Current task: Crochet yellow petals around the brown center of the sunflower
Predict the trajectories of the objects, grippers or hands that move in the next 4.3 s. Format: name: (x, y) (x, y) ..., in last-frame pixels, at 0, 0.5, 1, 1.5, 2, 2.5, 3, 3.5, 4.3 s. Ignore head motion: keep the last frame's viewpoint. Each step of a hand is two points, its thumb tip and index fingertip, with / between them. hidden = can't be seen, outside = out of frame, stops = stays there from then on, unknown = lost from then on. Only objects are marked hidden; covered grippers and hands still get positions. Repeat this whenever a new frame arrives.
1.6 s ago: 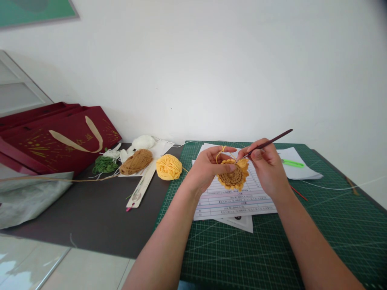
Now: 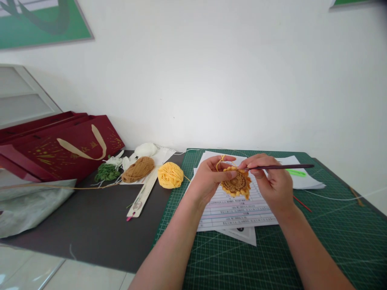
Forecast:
crocheted sunflower with brown center and yellow petals: (236, 183) (236, 182) (235, 176) (235, 171) (233, 173) (238, 171) (228, 170) (229, 178) (230, 180)
crochet hook with dark handle: (277, 167) (270, 176) (274, 193) (266, 196) (266, 187) (255, 200) (265, 177) (273, 159) (260, 160)
left hand: (232, 162)/(235, 160) (231, 160)/(234, 160) (243, 170)/(234, 154) (248, 172)/(238, 155) (243, 173)/(233, 149) (243, 166)/(234, 152) (235, 160)/(233, 156) (236, 165)/(236, 158) (233, 164)/(235, 158)
right hand: (250, 168)/(248, 170) (245, 171)/(243, 175) (243, 173)/(242, 177) (242, 172)/(241, 180) (239, 170)/(243, 177) (241, 170)/(239, 178) (246, 167)/(246, 170) (252, 159)/(252, 164) (251, 155)/(245, 157)

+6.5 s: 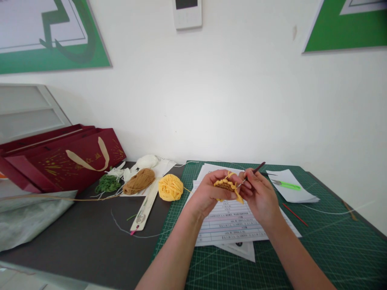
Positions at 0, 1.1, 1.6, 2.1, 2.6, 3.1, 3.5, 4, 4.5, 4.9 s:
crocheted sunflower with brown center and yellow petals: (229, 188) (228, 192) (232, 191) (232, 195) (238, 199) (237, 196) (240, 193) stops
crochet hook with dark handle: (251, 174) (253, 176) (252, 182) (251, 178) (251, 178) (255, 177) (260, 183) (263, 176) (270, 173) (277, 178)
left hand: (237, 182)/(242, 181) (228, 171)/(232, 167) (228, 172)/(230, 167) (231, 175)/(233, 170) (234, 182)/(235, 178) (232, 178)/(233, 174) (232, 173)/(234, 173) (239, 180)/(234, 174) stops
right hand: (246, 170)/(247, 183) (237, 176)/(235, 167) (237, 176)/(237, 171) (235, 176)/(233, 171) (232, 182)/(234, 184) (237, 177)/(238, 180) (241, 178)/(242, 180) (248, 175)/(250, 175) (257, 175)/(256, 174) (253, 178)/(253, 178)

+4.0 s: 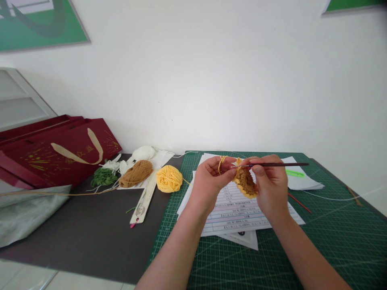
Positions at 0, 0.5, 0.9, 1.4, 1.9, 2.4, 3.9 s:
crochet hook with dark handle: (270, 164) (278, 161) (286, 167) (286, 193) (299, 200) (307, 178) (310, 176)
left hand: (242, 170)/(237, 163) (243, 171)/(238, 163) (240, 171)/(236, 162) (243, 170)/(237, 162) (249, 171)/(240, 160) (245, 168)/(240, 160) (247, 173)/(246, 161)
right hand: (252, 165)/(254, 164) (263, 163)/(262, 162) (258, 167)/(258, 167) (251, 177)/(252, 177) (258, 182)/(260, 177) (273, 174)/(275, 170) (278, 175)/(277, 171)

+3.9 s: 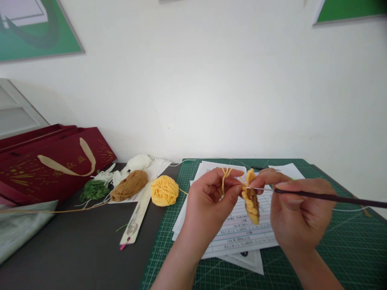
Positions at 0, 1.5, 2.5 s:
crocheted sunflower with brown center and yellow petals: (251, 198) (241, 186) (245, 192)
crochet hook with dark handle: (320, 197) (279, 212) (269, 177)
left hand: (247, 188)/(245, 175) (246, 184)/(234, 167) (248, 185)/(234, 190)
right hand: (283, 193)/(281, 188) (246, 189)/(249, 197) (262, 172)/(260, 186)

